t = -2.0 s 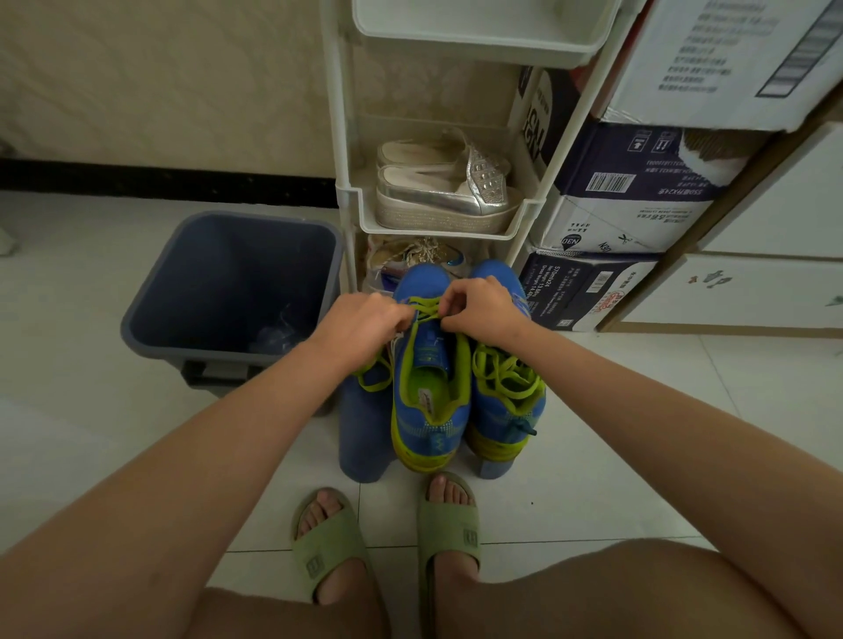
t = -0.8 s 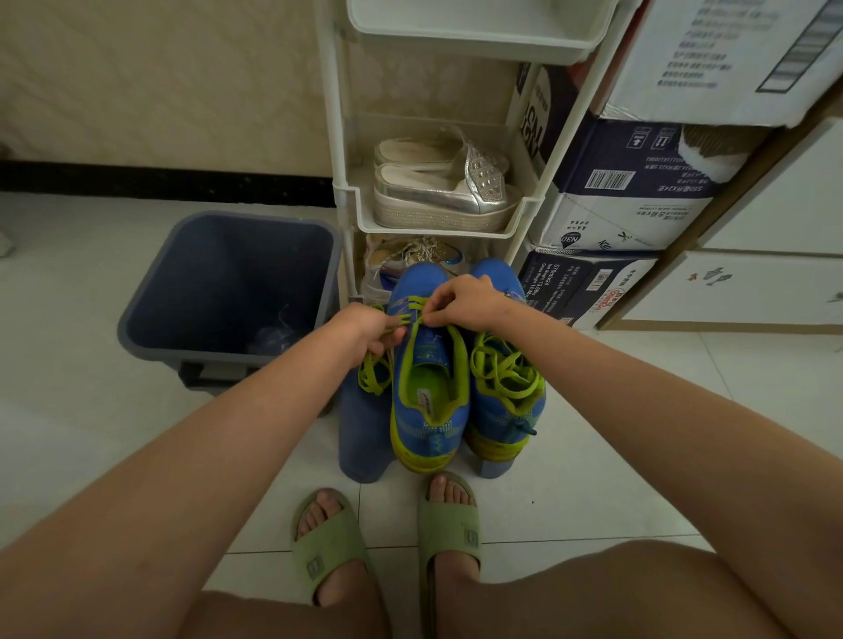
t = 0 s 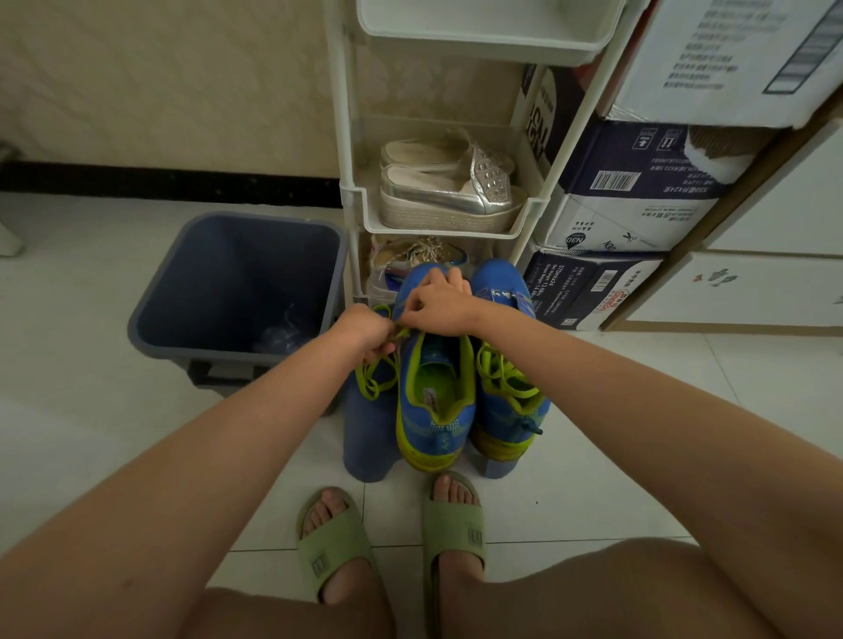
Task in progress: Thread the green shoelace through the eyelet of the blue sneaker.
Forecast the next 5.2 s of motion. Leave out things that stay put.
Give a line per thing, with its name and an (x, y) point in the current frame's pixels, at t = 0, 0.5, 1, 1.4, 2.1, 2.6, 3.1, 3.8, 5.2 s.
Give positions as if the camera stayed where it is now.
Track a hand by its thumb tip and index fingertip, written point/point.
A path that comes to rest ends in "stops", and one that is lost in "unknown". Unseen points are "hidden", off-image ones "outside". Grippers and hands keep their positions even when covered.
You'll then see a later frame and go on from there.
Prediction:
green shoelace: (399, 325) (413, 315) (428, 307) (426, 300) (433, 304) (420, 311) (435, 313) (449, 311) (435, 311)
left hand: (393, 330)/(395, 335) (400, 288)/(405, 309) (400, 237)/(429, 274) (387, 218)/(401, 203) (383, 301)/(408, 313) (426, 253)/(447, 249) (441, 295)/(441, 288) (448, 313)/(449, 310) (389, 313)/(390, 327)
right hand: (399, 314)/(406, 320) (402, 296)/(398, 308) (426, 221)/(411, 237) (432, 269)/(418, 281) (446, 256)/(436, 263) (424, 303)/(422, 311) (451, 315)/(474, 314) (467, 315)/(474, 326) (549, 206)/(537, 210)

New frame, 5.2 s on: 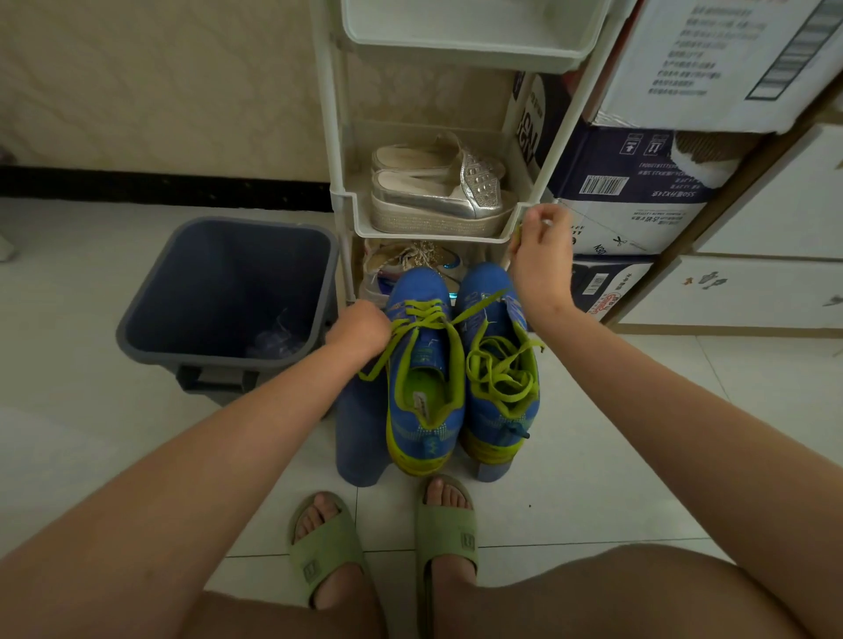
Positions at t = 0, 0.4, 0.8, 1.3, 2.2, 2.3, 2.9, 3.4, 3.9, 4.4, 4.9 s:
left hand: (379, 317)/(381, 331) (388, 317)/(388, 322) (390, 283)/(397, 287) (404, 322)/(392, 298) (399, 297)/(416, 272) (410, 300)/(412, 278) (416, 293)/(420, 295) (402, 323)/(408, 310) (410, 312)/(416, 309) (429, 318)/(437, 319) (431, 327)/(446, 324)
right hand: (535, 211)/(524, 215) (452, 316)/(457, 322) (499, 238)/(492, 239) (452, 323)/(455, 321) (451, 305)/(443, 292) (446, 316)/(443, 311) (496, 303)/(495, 305) (448, 313)/(454, 318) (473, 314)/(470, 312) (449, 303)/(468, 319) (451, 315)/(456, 311)

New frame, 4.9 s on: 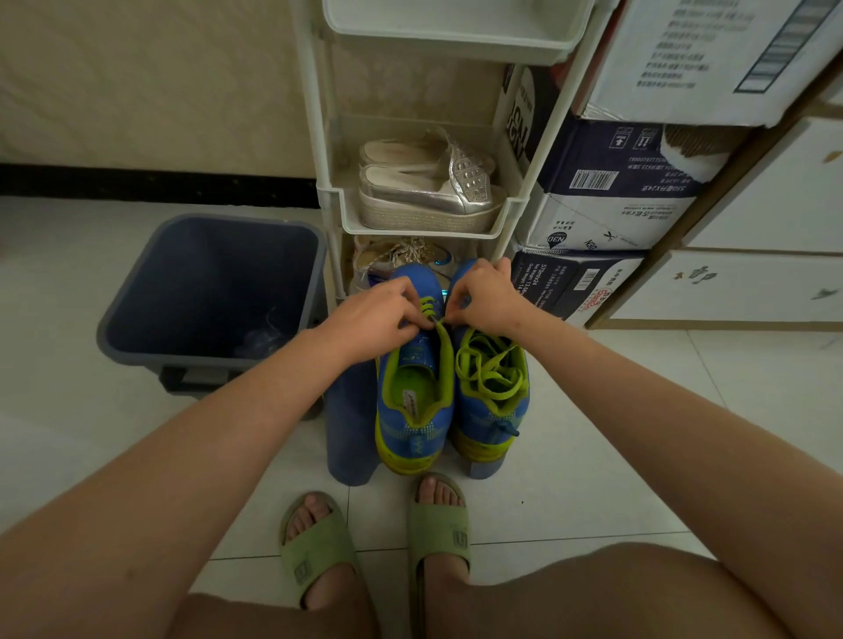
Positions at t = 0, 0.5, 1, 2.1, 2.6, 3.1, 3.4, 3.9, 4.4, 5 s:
green shoelace: (429, 314) (420, 311) (401, 313) (411, 315) (411, 317) (412, 314) (413, 313) (415, 312) (411, 314) (400, 318)
left hand: (420, 325)/(435, 322) (414, 317)/(392, 324) (392, 331)/(388, 330) (341, 271)/(351, 273) (368, 327)/(340, 331) (399, 323)/(390, 329) (354, 315)/(348, 321) (389, 333)/(399, 324) (349, 334)/(343, 352) (395, 329)/(394, 322)
right hand: (440, 312)/(445, 308) (451, 285)/(443, 279) (409, 322)/(403, 319) (446, 297)/(459, 314) (428, 316)/(454, 321) (428, 318)/(451, 327) (433, 319)/(454, 328) (433, 319)/(452, 327) (430, 317)/(451, 330) (417, 320)/(403, 312)

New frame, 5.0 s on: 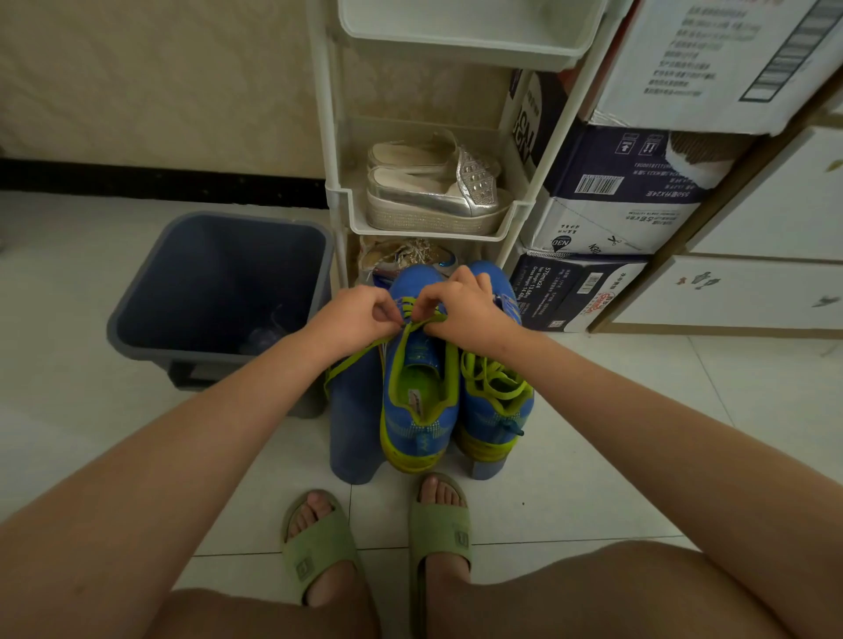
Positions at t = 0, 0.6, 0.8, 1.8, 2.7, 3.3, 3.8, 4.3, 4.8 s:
left hand: (401, 328)/(401, 321) (392, 328)/(397, 325) (390, 337)/(399, 325) (389, 334)/(392, 344) (392, 326)/(399, 329) (431, 262)/(443, 253) (372, 290)/(394, 289) (410, 263)/(421, 252) (432, 279)/(436, 273)
right hand: (423, 320)/(409, 312) (408, 315)/(410, 320) (408, 313)/(408, 320) (408, 317)/(410, 320) (415, 297)/(406, 303) (449, 232)/(423, 278) (436, 271)/(426, 273) (415, 325)/(408, 329) (435, 330)/(462, 326)

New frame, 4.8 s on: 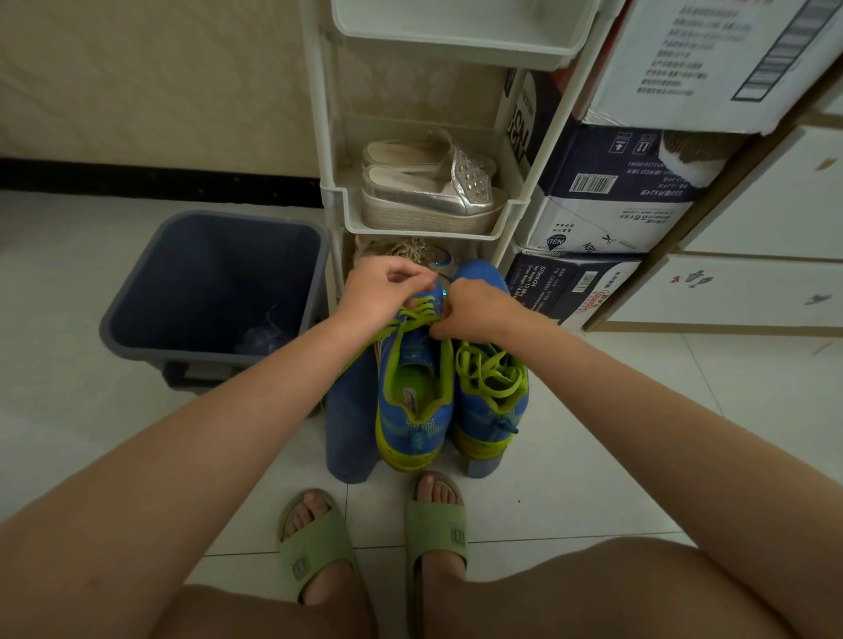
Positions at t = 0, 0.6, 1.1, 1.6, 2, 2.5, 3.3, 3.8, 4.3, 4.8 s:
green shoelace: (416, 315) (436, 315) (433, 313) (430, 311) (429, 312) (431, 312) (418, 314) stops
left hand: (426, 278)/(430, 272) (435, 320)/(436, 318) (428, 321)/(440, 312) (425, 318)/(434, 312) (429, 317)/(435, 313) (439, 322)/(435, 317) (387, 317)/(390, 313) (395, 320)/(391, 311) (405, 314)/(402, 307) (397, 308)/(405, 306)
right hand: (430, 329)/(457, 324) (447, 328)/(460, 325) (446, 327)/(458, 326) (446, 326)/(458, 326) (446, 328)/(460, 326) (448, 323)/(446, 327) (450, 323)/(462, 328) (453, 290)/(444, 297) (460, 308)/(465, 314) (441, 317)/(449, 325)

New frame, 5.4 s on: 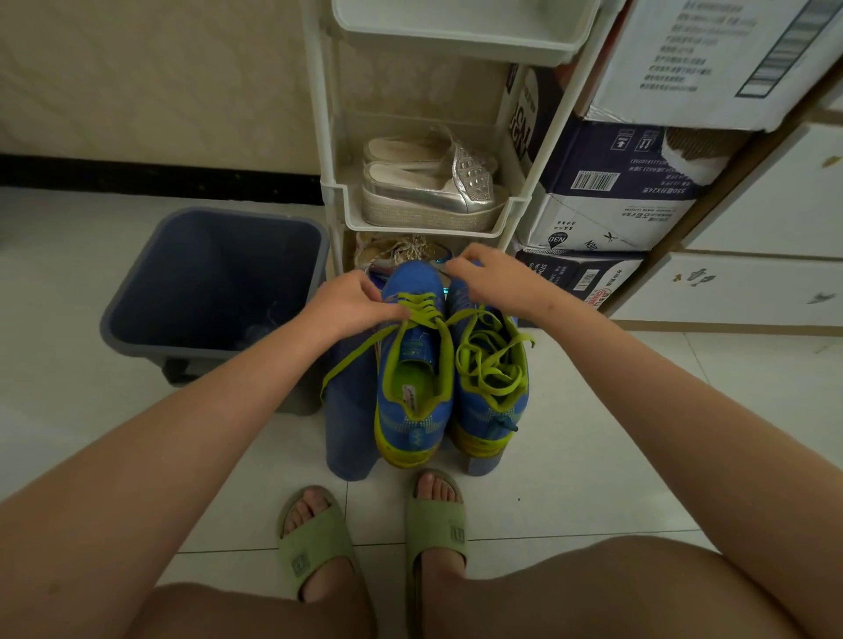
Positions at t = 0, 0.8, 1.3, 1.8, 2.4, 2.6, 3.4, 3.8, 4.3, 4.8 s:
green shoelace: (420, 311) (398, 311) (393, 323) (396, 320) (400, 315) (409, 315) (415, 314) (413, 314) (410, 316) (403, 315)
left hand: (412, 310)/(385, 303) (388, 331)/(386, 335) (389, 330)/(387, 334) (389, 330)/(387, 334) (390, 329)/(389, 334) (364, 313)/(365, 319) (351, 352)/(336, 353) (375, 324)/(370, 336) (391, 336)/(396, 330) (391, 332)/(391, 334)
right hand: (444, 261)/(448, 272) (390, 319)/(406, 310) (391, 311)/(394, 313) (400, 325)/(398, 311) (392, 326)/(399, 324) (416, 294)/(417, 296) (432, 331)/(449, 334) (443, 305)/(445, 315) (423, 317)/(418, 315) (404, 318)/(405, 318)

